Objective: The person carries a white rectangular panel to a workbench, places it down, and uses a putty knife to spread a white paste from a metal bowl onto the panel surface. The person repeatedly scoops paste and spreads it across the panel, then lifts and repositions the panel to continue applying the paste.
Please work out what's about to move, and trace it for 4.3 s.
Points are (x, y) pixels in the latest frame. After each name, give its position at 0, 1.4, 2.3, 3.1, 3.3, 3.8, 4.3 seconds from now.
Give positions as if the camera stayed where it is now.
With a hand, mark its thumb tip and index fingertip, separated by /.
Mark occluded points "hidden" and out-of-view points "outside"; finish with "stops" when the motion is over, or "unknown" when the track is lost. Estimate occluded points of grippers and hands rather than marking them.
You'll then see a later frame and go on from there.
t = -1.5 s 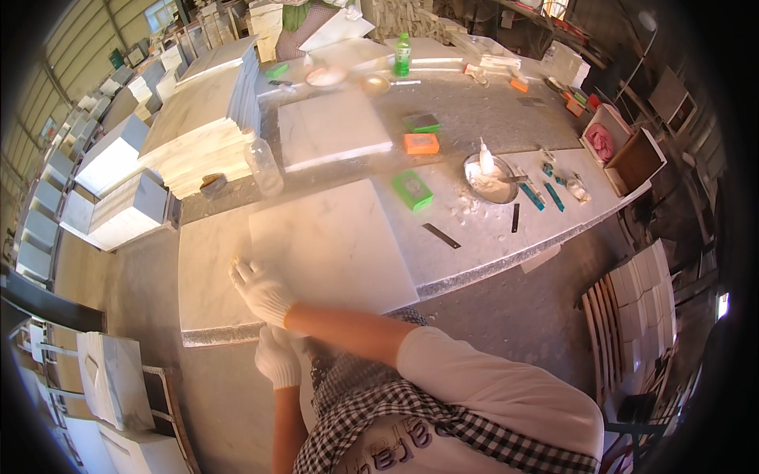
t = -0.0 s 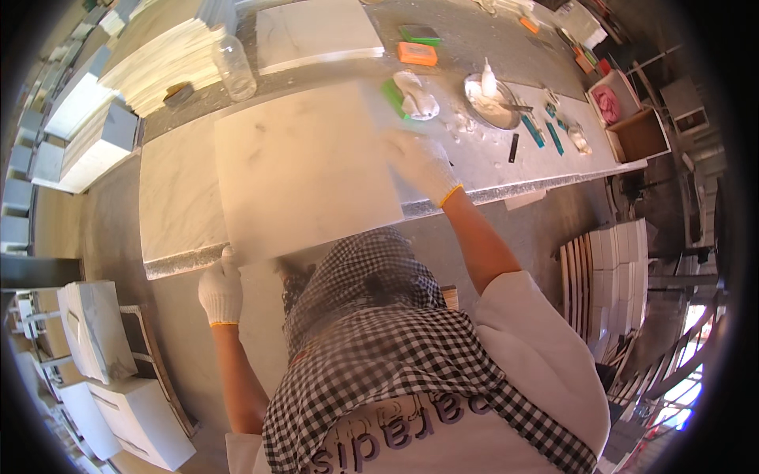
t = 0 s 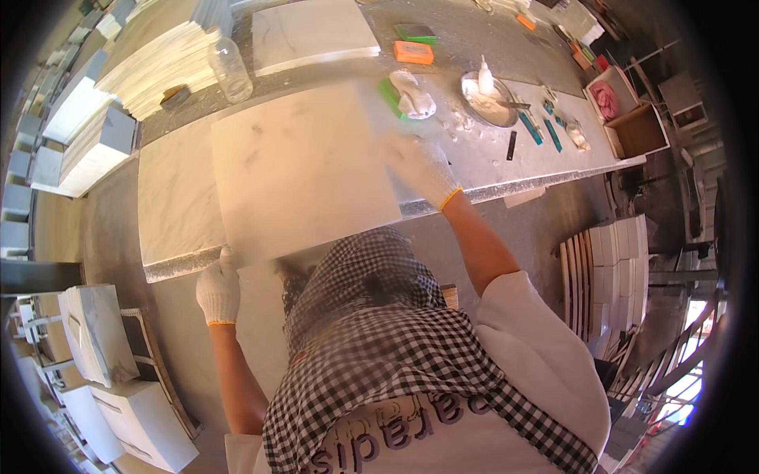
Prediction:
white square marble panel: (304, 172) (330, 185) (327, 164) (306, 206) (305, 232) (311, 244) (348, 254)
left hand: (227, 247)/(232, 276) (292, 260)/(307, 275) (305, 244)/(311, 236) (354, 264)/(369, 256) (360, 266)/(371, 255) (361, 262)/(372, 254) (327, 268)/(343, 270)
right hand: (381, 151)/(381, 145) (421, 155)/(423, 161) (407, 129)/(413, 130) (393, 170)/(410, 166) (375, 201)/(393, 195) (356, 239)/(374, 232) (398, 262)/(422, 245)

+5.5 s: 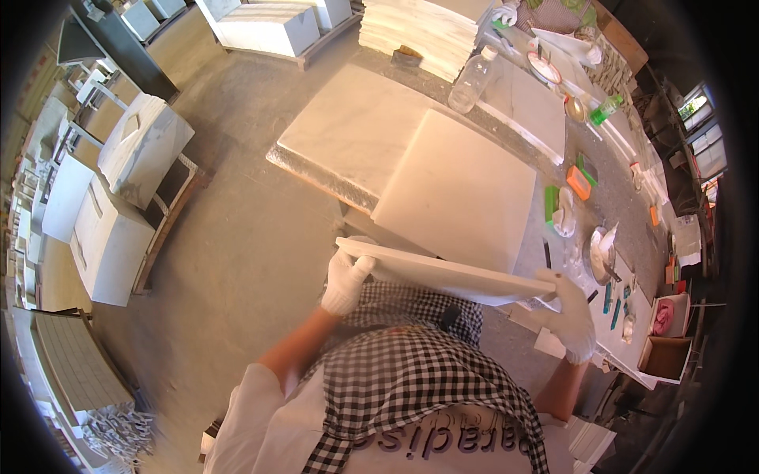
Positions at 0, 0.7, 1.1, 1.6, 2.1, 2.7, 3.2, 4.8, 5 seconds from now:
white square marble panel: (445, 275) (414, 260) (266, 247) (226, 273) (244, 224) (243, 253) (396, 198) (482, 254) (481, 251)
left hand: (375, 255)/(374, 243) (329, 234)/(337, 218) (172, 231)/(201, 201) (163, 196)/(184, 170) (194, 124)/(224, 107) (183, 164)/(204, 147) (285, 164)/(303, 166) (442, 206)/(410, 225) (434, 205)/(406, 224)
right hand: (526, 316)/(534, 280) (482, 291)/(485, 278) (374, 320)/(372, 288) (259, 355)/(228, 349) (295, 330)/(275, 331) (289, 337)/(273, 333) (499, 212)/(489, 199) (543, 268)/(542, 259) (544, 261)/(544, 253)

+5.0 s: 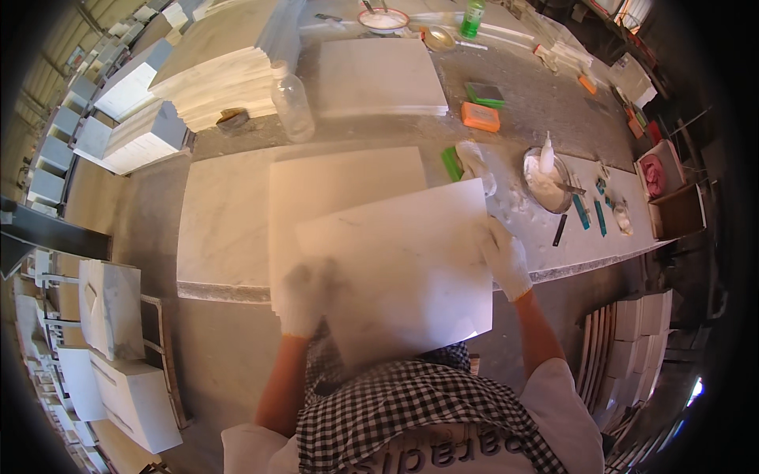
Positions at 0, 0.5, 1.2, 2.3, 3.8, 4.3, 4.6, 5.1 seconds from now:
white square marble panel: (401, 270) (403, 275) (398, 275) (404, 274) (418, 275) (410, 273) (417, 279) (407, 287)
crumpled white cloth: (474, 164) (474, 164) (474, 166) (482, 172) (518, 206) (509, 198) stops
left hand: (326, 258)/(312, 290) (325, 253)/(317, 274) (312, 225)/(324, 231) (311, 221)/(318, 247) (346, 220)/(353, 225) (337, 223)/(345, 221) (343, 226)/(349, 225) (322, 246)/(328, 239)
right hand: (481, 231)/(478, 221) (482, 242)/(479, 235) (458, 215)/(483, 187) (479, 200)/(482, 188) (506, 226)/(514, 213) (478, 260)/(509, 244) (500, 244)/(506, 231) (498, 239)/(491, 232)

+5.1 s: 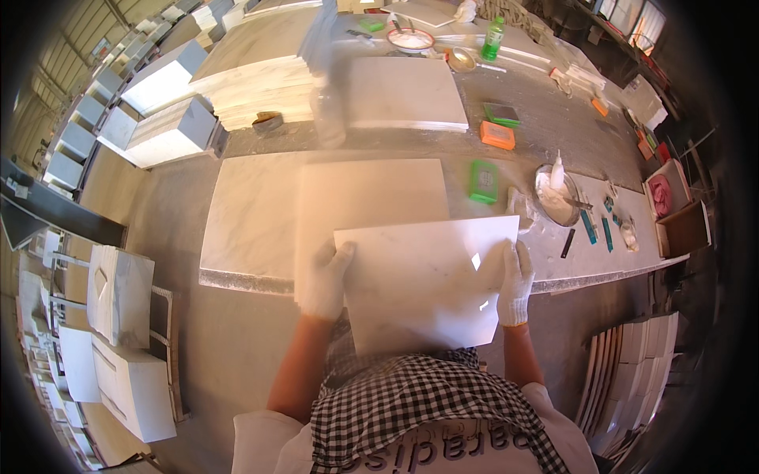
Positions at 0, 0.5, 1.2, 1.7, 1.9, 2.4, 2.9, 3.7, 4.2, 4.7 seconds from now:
flat metal putty blade: hidden hidden (490, 243) (490, 243) (482, 233) (505, 267) (515, 267) (546, 203) (549, 202) (547, 181)
left hand: (349, 243)/(354, 238) (338, 246)/(344, 242) (329, 243)/(338, 238) (323, 243)/(332, 237) (322, 243)/(332, 238) (327, 248)/(334, 250) (332, 249)/(333, 254) (331, 242)/(336, 237) (333, 243)/(338, 238) (338, 248)/(340, 254)
right hand: (510, 247)/(503, 241) (501, 243)/(494, 239) (579, 200)/(582, 199) (540, 205)/(541, 197) (500, 243)/(492, 222) (515, 283)/(515, 276) (522, 280)/(524, 272) (554, 203)/(554, 195) (552, 195)/(554, 188) (557, 189)/(551, 192)

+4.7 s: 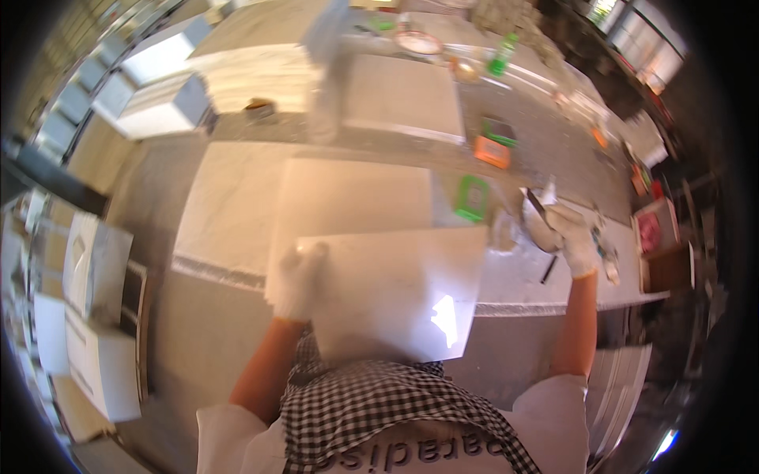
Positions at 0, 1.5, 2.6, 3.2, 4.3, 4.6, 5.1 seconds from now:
flat metal putty blade: (537, 205) (350, 229) (348, 230) (351, 226) (370, 221) (367, 222) (342, 237)
left hand: (315, 248)/(316, 254) (331, 244)/(333, 245) (330, 243)/(331, 245) (331, 244)/(331, 243) (329, 238)/(332, 246) (332, 241)/(332, 245) (340, 249)/(333, 242)
right hand: (546, 215)/(539, 217) (362, 223)/(362, 223) (364, 223)/(363, 220) (367, 219)/(365, 215) (389, 217)/(388, 213) (387, 219)/(385, 214) (362, 226)/(359, 222)

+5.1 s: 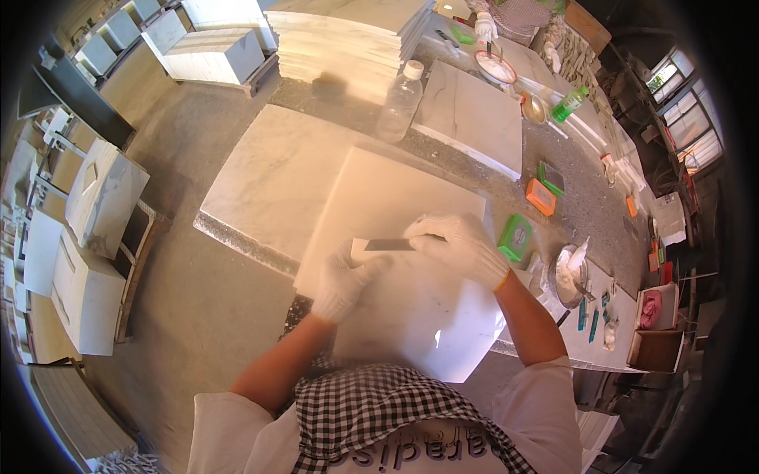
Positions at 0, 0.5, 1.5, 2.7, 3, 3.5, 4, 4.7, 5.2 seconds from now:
flat metal putty blade: (390, 244) (433, 230) (562, 276) (544, 253) (473, 238) (423, 241) (422, 241) (428, 244) (428, 244)
left hand: (387, 256)/(377, 245) (387, 255)/(376, 244) (368, 248)/(358, 231) (376, 250)/(367, 241) (377, 252)/(365, 244) (380, 251)/(366, 244) (380, 250)/(367, 242) (377, 252)/(366, 241) (376, 251)/(363, 236)
right hand: (418, 240)/(414, 235) (458, 233)/(451, 232) (566, 286)/(566, 280) (557, 262)/(547, 264) (494, 242)/(485, 240) (444, 244)/(439, 242) (444, 243)/(438, 241) (450, 246)/(444, 244) (451, 246)/(443, 242)

